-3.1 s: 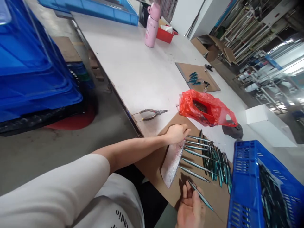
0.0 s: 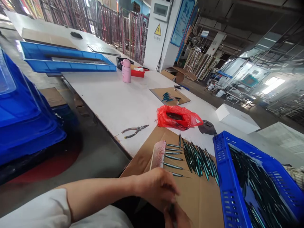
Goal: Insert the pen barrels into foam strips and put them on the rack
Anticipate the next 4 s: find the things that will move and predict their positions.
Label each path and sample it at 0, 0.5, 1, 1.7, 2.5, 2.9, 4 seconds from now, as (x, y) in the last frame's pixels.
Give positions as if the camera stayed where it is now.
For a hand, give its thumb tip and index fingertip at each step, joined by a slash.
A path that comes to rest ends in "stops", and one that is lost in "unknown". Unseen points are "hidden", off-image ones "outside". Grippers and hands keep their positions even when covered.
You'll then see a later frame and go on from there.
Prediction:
metallic teal pen barrel: (172, 212) (160, 192) (210, 208) (191, 194) stops
left hand: (176, 202)/(180, 197) (168, 188)/(166, 196) (177, 163)/(182, 167) (187, 188)/(190, 190) (186, 189)/(189, 191) (186, 190)/(189, 191) (184, 187)/(189, 191)

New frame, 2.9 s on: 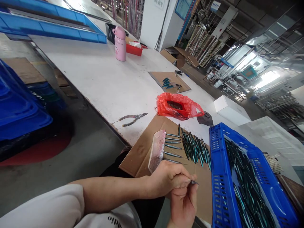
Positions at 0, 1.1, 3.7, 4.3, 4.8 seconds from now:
metallic teal pen barrel: (192, 182) (193, 184) (184, 181) (176, 176) (174, 173)
left hand: (189, 181)/(191, 180) (188, 179)/(191, 181) (166, 121)/(165, 127) (167, 123)/(165, 129) (168, 124)/(166, 128)
right hand: (197, 184)/(195, 177) (198, 187)/(198, 180) (180, 179)/(181, 175) (173, 173)/(172, 172) (172, 169)/(171, 169)

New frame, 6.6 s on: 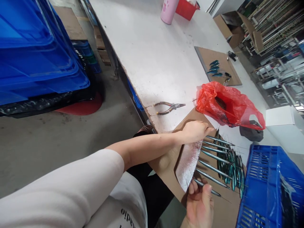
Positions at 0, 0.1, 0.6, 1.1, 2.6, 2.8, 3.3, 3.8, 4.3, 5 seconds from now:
metallic teal pen barrel: (207, 188) (207, 189) (207, 189) (208, 190) (205, 188) (205, 188) (207, 190) (209, 195) (208, 193) (212, 183)
left hand: (214, 129)/(205, 132) (214, 129)/(205, 132) (214, 129)/(205, 132) (215, 130)/(205, 132) (214, 131)/(206, 132) (214, 131)/(206, 132) (214, 132)/(206, 132) (215, 132)/(205, 132) (214, 130)/(205, 133) (209, 122)/(204, 128)

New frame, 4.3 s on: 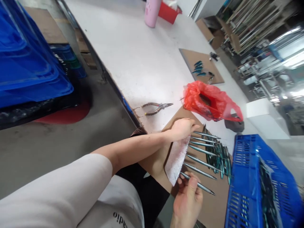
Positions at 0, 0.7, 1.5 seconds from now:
metallic teal pen barrel: (198, 184) (201, 174) (202, 172)
left hand: (200, 125)/(193, 129) (194, 119)/(191, 124) (194, 119)/(192, 124)
right hand: (193, 178)/(189, 176) (196, 179)/(195, 171) (199, 176)/(197, 166)

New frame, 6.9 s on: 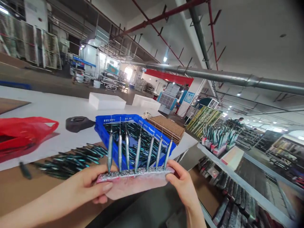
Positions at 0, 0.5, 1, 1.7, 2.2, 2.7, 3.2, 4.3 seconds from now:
pink and silver foam strip with pen barrels: (136, 182) (219, 161) (228, 152) (229, 149) (231, 150) (229, 150) stops
metallic teal pen barrel: (168, 154) (235, 145) (235, 136) hidden hidden hidden hidden hidden
left hand: (109, 183)/(119, 175) (212, 159)/(210, 159) (233, 148)/(228, 149) (231, 149)/(227, 151) (229, 153)/(226, 152) (228, 153)/(224, 149) (228, 153)/(224, 148) (231, 158)/(228, 156)
right hand: (168, 174)/(166, 161) (237, 160)/(232, 154) (239, 148)/(233, 147) (231, 151)/(228, 152) (234, 149)/(233, 153) (231, 150)/(229, 152) stops

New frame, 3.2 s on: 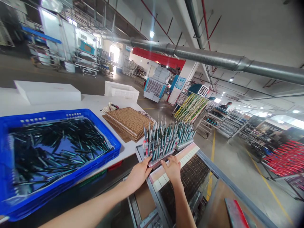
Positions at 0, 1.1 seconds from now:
left hand: (151, 168)/(152, 160) (150, 175)/(152, 170)

